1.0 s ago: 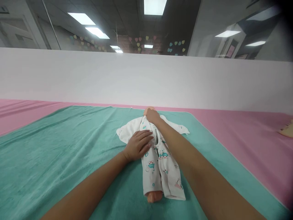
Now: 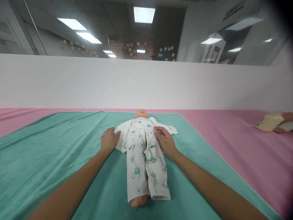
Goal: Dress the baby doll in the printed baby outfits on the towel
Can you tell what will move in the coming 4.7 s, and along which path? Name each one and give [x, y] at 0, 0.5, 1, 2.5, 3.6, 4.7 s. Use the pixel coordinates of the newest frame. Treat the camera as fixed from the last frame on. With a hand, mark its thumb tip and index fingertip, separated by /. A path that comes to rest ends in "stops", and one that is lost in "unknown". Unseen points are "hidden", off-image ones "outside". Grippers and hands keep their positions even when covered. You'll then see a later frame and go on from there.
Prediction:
left hand: [119, 131]/[115, 128] [119, 133]/[120, 130] [135, 133]/[137, 127] [141, 149]/[148, 146] [140, 149]/[145, 147] [146, 149]/[147, 150]
right hand: [158, 132]/[155, 129] [163, 132]/[161, 135] [161, 133]/[160, 136] [132, 125]/[136, 121] [136, 121]/[136, 119] [148, 118]/[147, 116]

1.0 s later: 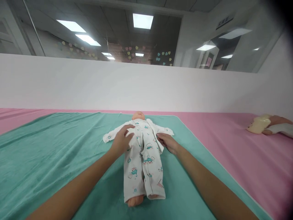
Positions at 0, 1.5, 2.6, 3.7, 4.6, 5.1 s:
left hand: [132, 134]/[134, 129] [137, 150]/[144, 147] [136, 150]/[141, 147] [143, 150]/[144, 150] [138, 148]/[144, 148] [136, 147]/[140, 149]
right hand: [157, 135]/[156, 138] [129, 126]/[133, 122] [133, 123]/[133, 121] [145, 119]/[144, 118] [149, 146]/[146, 145] [151, 144]/[151, 147]

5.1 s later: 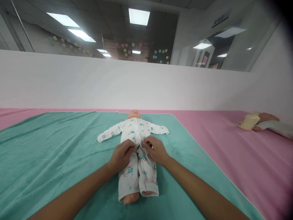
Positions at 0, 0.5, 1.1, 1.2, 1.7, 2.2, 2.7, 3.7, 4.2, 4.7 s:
left hand: [131, 146]/[135, 149] [135, 118]/[135, 121] [135, 117]/[135, 119] [136, 117]/[136, 120] [136, 118]/[136, 119] [136, 118]/[135, 118] [137, 118]/[136, 117] [136, 119]/[134, 115] [135, 120]/[133, 116] [134, 121]/[134, 117]
right hand: [146, 143]/[146, 146] [135, 120]/[136, 121] [137, 115]/[138, 118] [138, 116]/[138, 118] [138, 117]/[138, 118] [137, 118]/[138, 119] [137, 118]/[137, 120] [136, 120]/[137, 118] [136, 120]/[136, 118] [137, 120]/[137, 120]

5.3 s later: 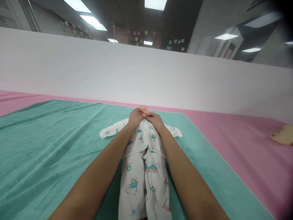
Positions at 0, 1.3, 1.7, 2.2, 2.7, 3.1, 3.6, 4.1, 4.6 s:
left hand: [142, 118]/[143, 113] [144, 126]/[143, 128] [147, 123]/[144, 127] [146, 123]/[145, 125] [146, 123]/[144, 127] [147, 125]/[144, 128] [143, 125]/[144, 124] [144, 125]/[147, 125] [144, 126]/[145, 121]
right hand: [144, 118]/[145, 116] [147, 126]/[150, 128] [147, 122]/[150, 126] [147, 122]/[149, 127] [147, 128]/[148, 125] stops

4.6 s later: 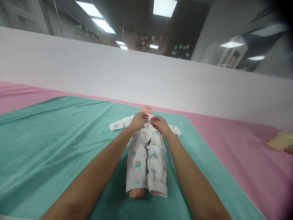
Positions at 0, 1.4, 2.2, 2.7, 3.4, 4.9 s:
left hand: [148, 121]/[149, 118] [148, 121]/[149, 122] [147, 121]/[147, 123] [149, 119]/[148, 121] [150, 130]/[150, 129] [149, 127]/[149, 129]
right hand: [150, 122]/[151, 120] [150, 123]/[151, 121] [150, 123]/[151, 121] [149, 121]/[151, 122] [152, 133]/[153, 135] [151, 127]/[151, 130]

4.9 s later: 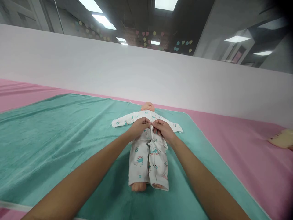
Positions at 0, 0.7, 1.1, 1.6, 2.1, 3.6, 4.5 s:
left hand: [151, 123]/[150, 126] [149, 123]/[150, 124] [149, 124]/[150, 125] [149, 127]/[150, 125] [148, 126]/[150, 124] [150, 131]/[149, 129] [138, 135]/[136, 141]
right hand: [153, 123]/[153, 126] [152, 127]/[153, 125] [151, 128]/[152, 125] [151, 129]/[152, 126] [151, 126]/[153, 126] [153, 127]/[152, 127] [159, 143]/[158, 146]

